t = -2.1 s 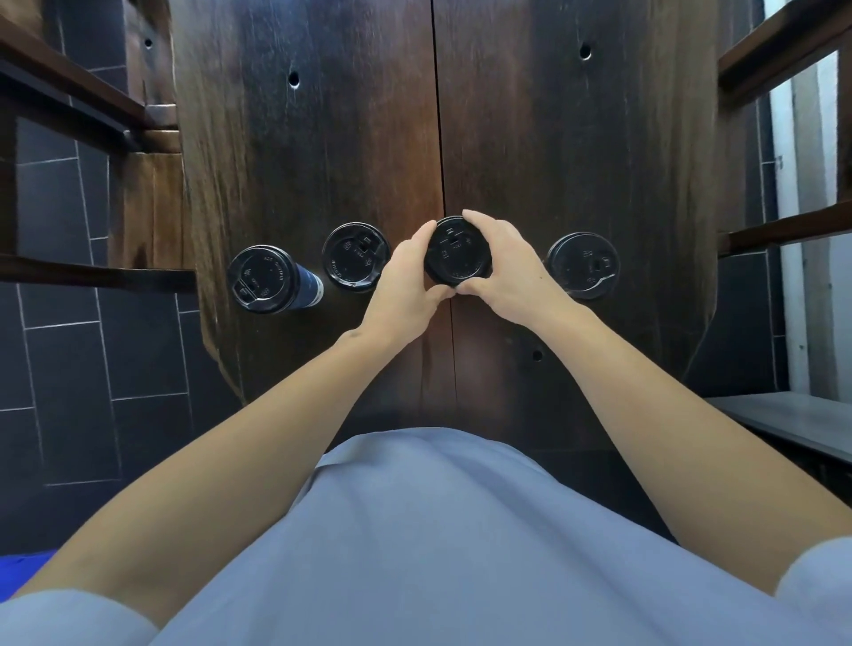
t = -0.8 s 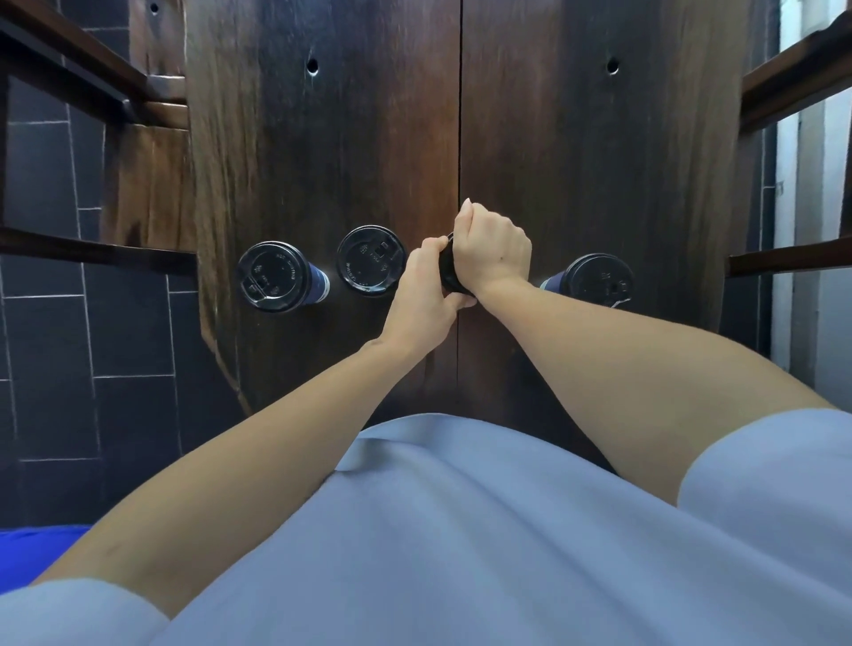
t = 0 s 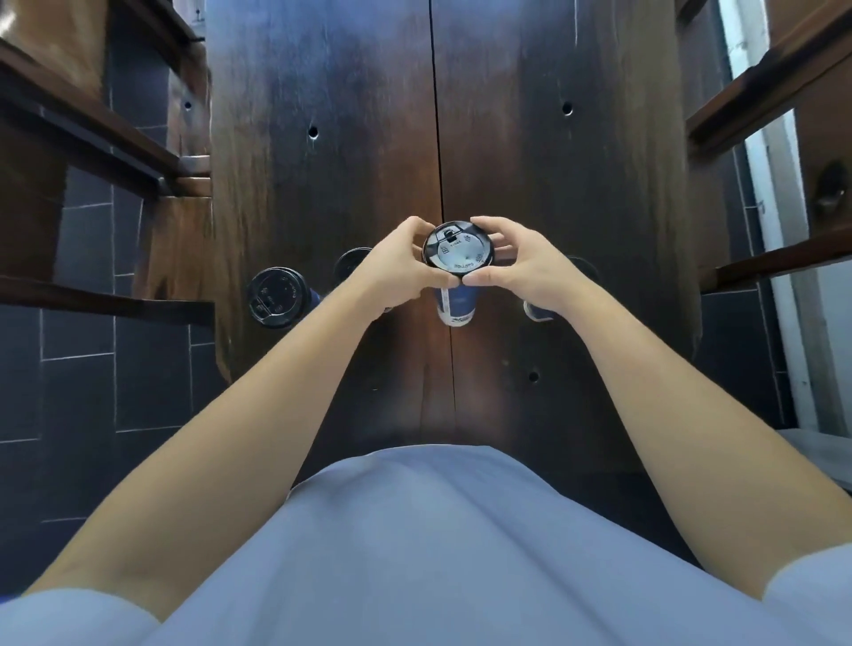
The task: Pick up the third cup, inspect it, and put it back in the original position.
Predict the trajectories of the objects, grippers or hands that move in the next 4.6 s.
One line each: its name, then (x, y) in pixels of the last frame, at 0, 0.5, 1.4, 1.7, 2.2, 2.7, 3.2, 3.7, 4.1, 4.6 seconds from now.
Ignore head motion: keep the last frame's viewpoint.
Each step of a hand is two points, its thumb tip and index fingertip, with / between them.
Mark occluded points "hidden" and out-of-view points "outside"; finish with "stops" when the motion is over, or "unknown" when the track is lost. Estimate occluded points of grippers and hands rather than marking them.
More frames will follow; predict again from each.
blue paper cup with black lid: (458, 269) (464, 330) (467, 364) (488, 359) (493, 329) (487, 315) (498, 322) (493, 333) (491, 329) (489, 322)
left hand: (459, 282)/(438, 235) (451, 349)/(483, 266) (399, 411)/(393, 329) (422, 412)/(411, 337) (425, 389)/(399, 277) (413, 384)/(389, 260) (415, 387)/(400, 264) (405, 385)/(392, 282) (407, 379)/(392, 272) (412, 394)/(394, 271)
right hand: (466, 275)/(470, 223) (464, 314)/(468, 242) (529, 394)/(531, 312) (555, 383)/(551, 305) (567, 356)/(570, 253) (558, 344)/(566, 251) (572, 360)/(585, 258) (565, 364)/(585, 262) (561, 367)/(578, 269) (554, 360)/(569, 268)

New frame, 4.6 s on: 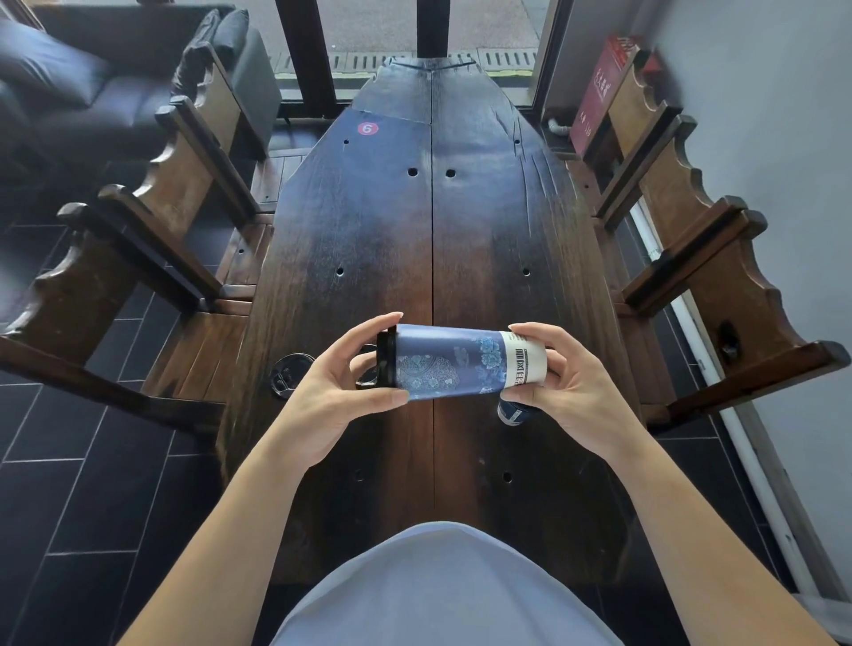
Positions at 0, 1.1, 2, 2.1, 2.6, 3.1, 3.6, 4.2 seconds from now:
blue paper cup with black lid: (459, 361) (479, 364) (470, 362) (468, 362) (461, 369) (455, 365) (459, 379) (456, 373)
left hand: (406, 397)/(401, 324) (426, 404)/(423, 329) (423, 382)/(415, 316) (419, 377)/(410, 314) (418, 351)/(407, 300) (445, 314)/(431, 287) (449, 326)/(444, 306) (454, 330)/(438, 305)
right hand: (505, 397)/(510, 334) (538, 384)/(539, 328) (523, 380)/(524, 340) (520, 394)/(524, 339) (492, 426)/(496, 375) (426, 453)/(444, 380) (460, 404)/(462, 367) (484, 328)/(479, 306)

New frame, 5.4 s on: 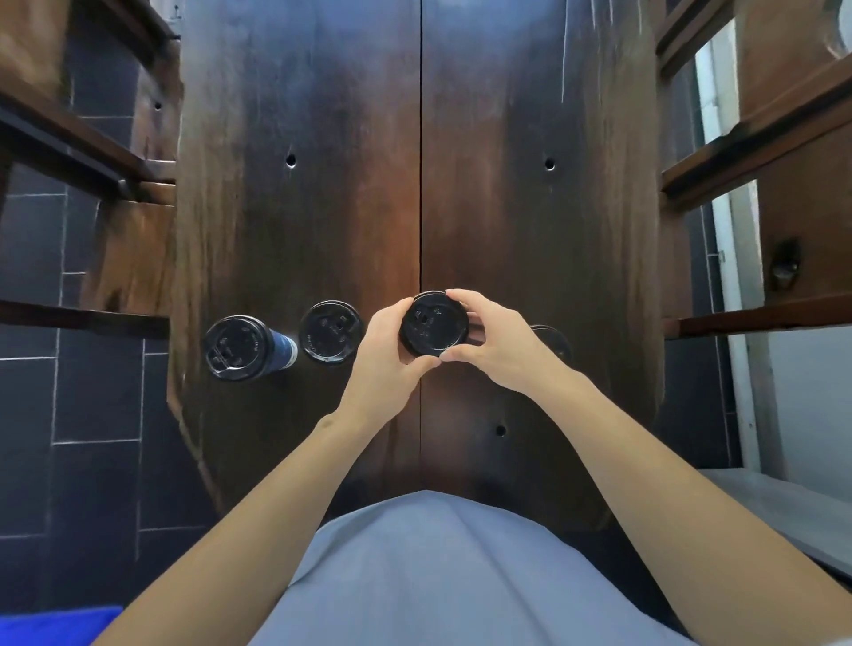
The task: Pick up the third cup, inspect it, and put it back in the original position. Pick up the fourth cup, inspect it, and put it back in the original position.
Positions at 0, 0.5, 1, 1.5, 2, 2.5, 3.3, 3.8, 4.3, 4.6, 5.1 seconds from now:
blue paper cup with black lid: (551, 344) (551, 344) (551, 344) (551, 344) (543, 340) (536, 321) (517, 331) (515, 331) (546, 339) (548, 379) (583, 482)
left hand: (441, 356)/(420, 304) (437, 365)/(417, 315) (437, 361)/(405, 302) (527, 381)/(535, 320) (533, 369)/(533, 304) (537, 356)/(524, 293) (526, 360)/(510, 301) (526, 360)/(510, 301) (549, 360)/(528, 306) (562, 377)/(528, 331) (532, 490)/(581, 422)
right hand: (441, 356)/(443, 298) (444, 361)/(444, 306) (437, 357)/(443, 297) (537, 399)/(557, 325) (547, 373)/(550, 308) (554, 276)/(541, 283) (532, 275)/(528, 304) (528, 276)/(525, 305) (548, 381)/(554, 308) (548, 405)/(552, 325) (551, 490)/(551, 428)

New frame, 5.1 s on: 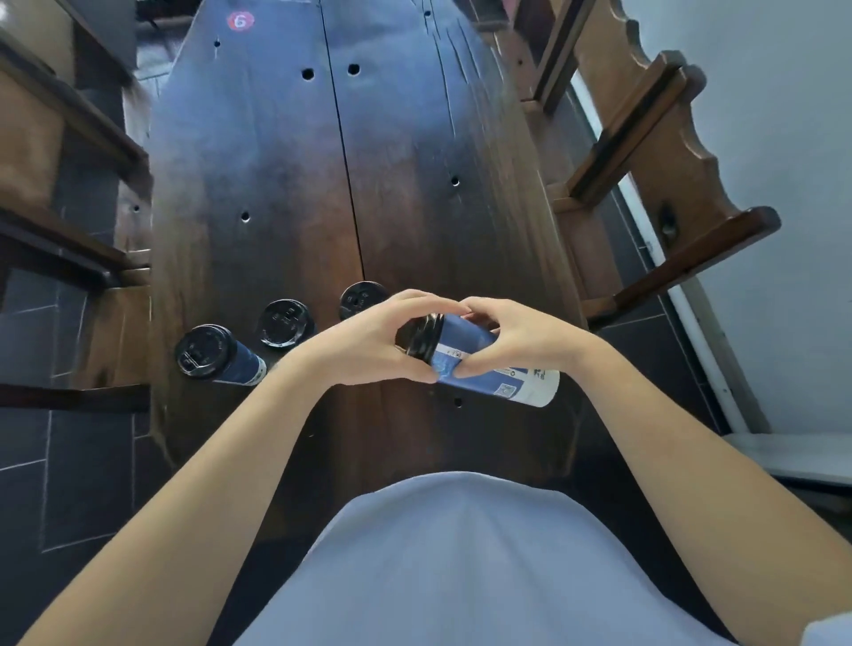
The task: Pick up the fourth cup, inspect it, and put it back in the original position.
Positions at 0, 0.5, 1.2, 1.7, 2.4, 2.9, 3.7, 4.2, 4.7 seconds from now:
blue paper cup with black lid: (477, 358) (470, 268) (467, 235) (467, 248) (464, 259) (460, 260) (461, 260) (464, 257) (462, 265)
left hand: (437, 371)/(462, 310) (414, 288)/(398, 226) (408, 292)/(385, 202) (409, 300)/(383, 206) (408, 318)/(386, 229) (395, 299)/(370, 219) (400, 310)/(376, 224) (405, 325)/(382, 229) (396, 322)/(373, 234)
right hand: (451, 367)/(446, 326) (529, 282)/(516, 219) (541, 244)/(525, 176) (533, 265)/(516, 194) (529, 286)/(517, 204) (530, 284)/(519, 197) (536, 282)/(523, 202) (538, 277)/(528, 196) (530, 290)/(524, 200)

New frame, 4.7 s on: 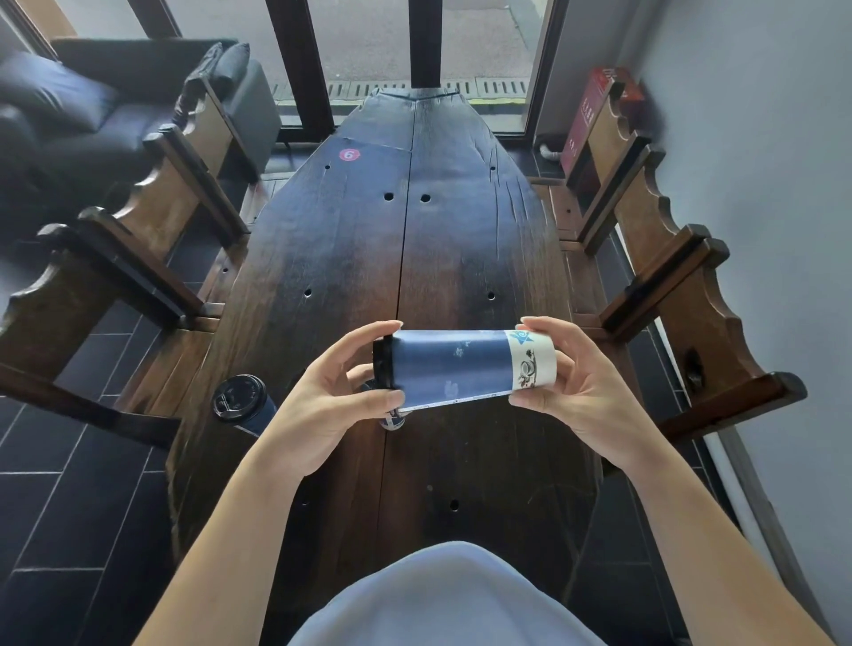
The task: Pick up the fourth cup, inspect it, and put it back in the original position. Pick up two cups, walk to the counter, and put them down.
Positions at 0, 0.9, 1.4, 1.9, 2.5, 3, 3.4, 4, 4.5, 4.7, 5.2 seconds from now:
blue paper cup with black lid: (462, 368) (461, 372) (442, 390) (445, 386) (464, 414) (467, 404) (462, 393) stops
left hand: (398, 402)/(397, 330) (393, 388)/(392, 321) (397, 352)/(395, 302) (430, 326)/(429, 306) (483, 394)/(461, 356) (465, 422)/(451, 382) (459, 411)/(450, 373) (454, 414)/(436, 371) (387, 461)/(370, 418) (312, 491)/(297, 458) (195, 483)/(190, 448)
right hand: (517, 400)/(523, 326) (526, 385)/(519, 358) (465, 465)/(458, 400) (419, 467)/(430, 387) (479, 394)/(488, 360) (467, 420)/(480, 380) (460, 410)/(473, 372) (455, 414)/(477, 369) (461, 459)/(461, 417) (413, 483)/(408, 437) (301, 494)/(308, 454)

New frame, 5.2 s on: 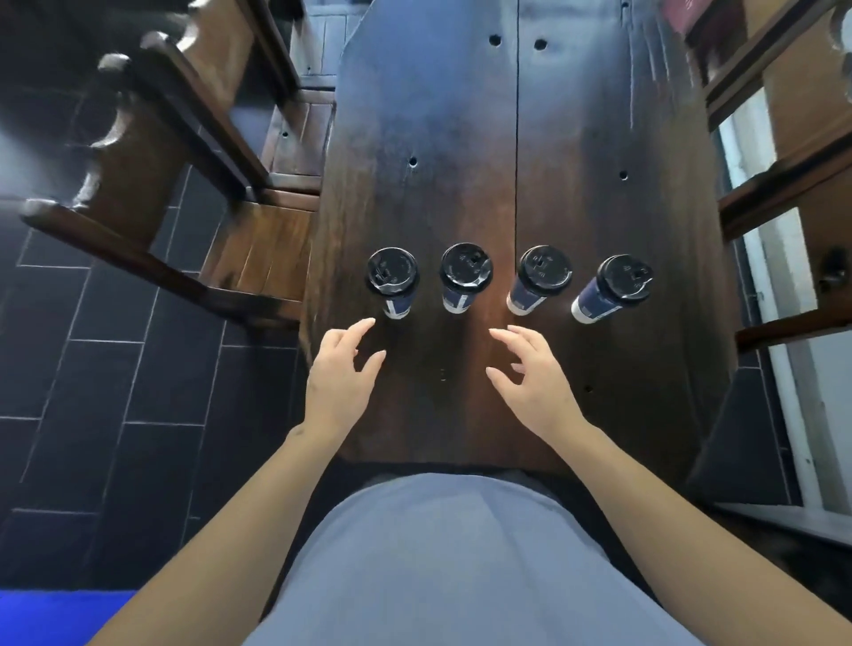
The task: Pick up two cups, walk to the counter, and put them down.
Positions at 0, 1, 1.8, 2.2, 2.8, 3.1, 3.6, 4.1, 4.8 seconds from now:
blue paper cup with black lid: (394, 282) (394, 256) (395, 259) (388, 280) (296, 285) (39, 398) outside outside outside
blue paper cup with black lid: (463, 278) (456, 252) (441, 246) (448, 253) (387, 239) (121, 321) outside outside outside
left hand: (381, 352)/(369, 318) (396, 265)/(389, 227) (402, 250)/(377, 205) (379, 245)/(347, 204) (277, 256)/(190, 161) outside outside outside outside
right hand: (488, 368)/(491, 330) (457, 276)/(464, 233) (432, 252)/(447, 202) (442, 231)/(452, 160) (379, 209)/(379, 73) (83, 304)/(29, 162) outside outside outside

